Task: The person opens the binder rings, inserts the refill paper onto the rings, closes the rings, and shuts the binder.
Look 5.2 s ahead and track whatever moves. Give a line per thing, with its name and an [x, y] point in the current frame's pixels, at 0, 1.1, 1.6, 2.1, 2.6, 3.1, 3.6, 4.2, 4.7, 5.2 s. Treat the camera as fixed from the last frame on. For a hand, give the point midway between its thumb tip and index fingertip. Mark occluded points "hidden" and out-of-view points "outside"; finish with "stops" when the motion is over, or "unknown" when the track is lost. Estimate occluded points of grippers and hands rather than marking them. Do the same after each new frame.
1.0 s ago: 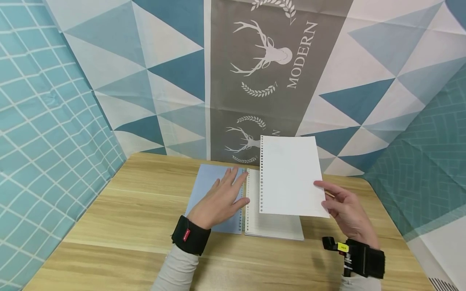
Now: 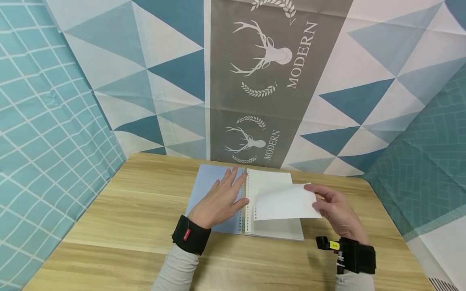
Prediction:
white punched refill paper: [286, 202] [282, 197] [280, 190] [277, 190] stops
right hand: [306, 197] [304, 202] [303, 197] [300, 196] stops

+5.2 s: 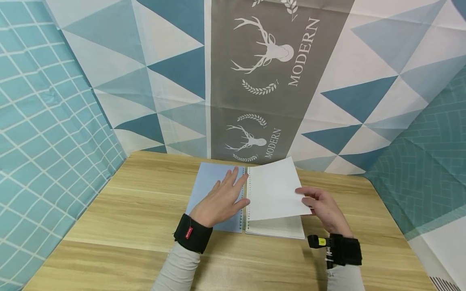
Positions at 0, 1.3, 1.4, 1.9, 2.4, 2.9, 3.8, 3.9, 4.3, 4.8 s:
white punched refill paper: [276, 190] [275, 193] [275, 193] [275, 193] [274, 194] [275, 194] [275, 195] [275, 196] [274, 199] [274, 200]
right hand: [297, 195] [295, 199] [295, 199] [294, 200] [293, 203] [293, 203] stops

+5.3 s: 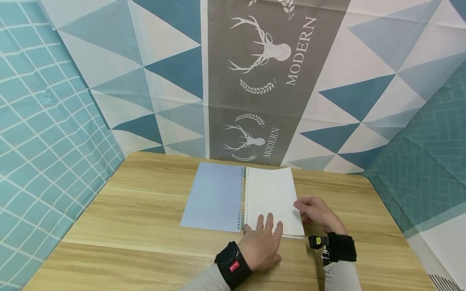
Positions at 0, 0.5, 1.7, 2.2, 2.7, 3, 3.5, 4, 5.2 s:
right hand: [292, 206] [291, 204] [272, 213] [273, 213] [272, 212] [272, 212] [262, 210] [246, 224] [247, 229]

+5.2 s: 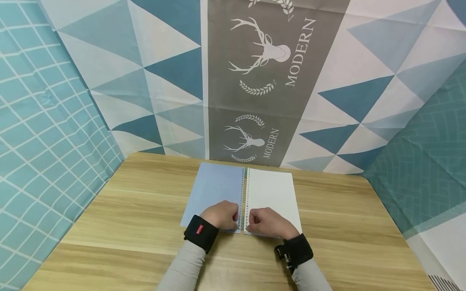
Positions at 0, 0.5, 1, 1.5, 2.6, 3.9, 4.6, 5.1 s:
left hand: [229, 226] [232, 228] [233, 228] [234, 228] [235, 228] [234, 220] stops
right hand: [247, 230] [247, 230] [247, 229] [247, 230] [247, 229] [247, 222] stops

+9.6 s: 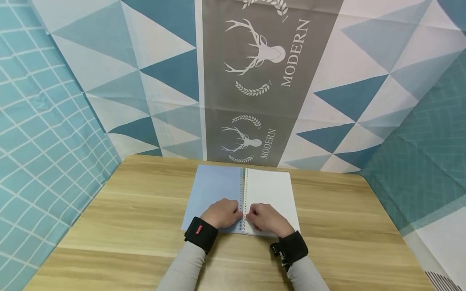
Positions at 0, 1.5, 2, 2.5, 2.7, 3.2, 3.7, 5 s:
left hand: [233, 216] [235, 178] [236, 177] [237, 178] [237, 178] [238, 178] [240, 177] [240, 171]
right hand: [246, 219] [245, 179] [244, 179] [244, 179] [243, 179] [243, 180] [242, 181] [244, 174]

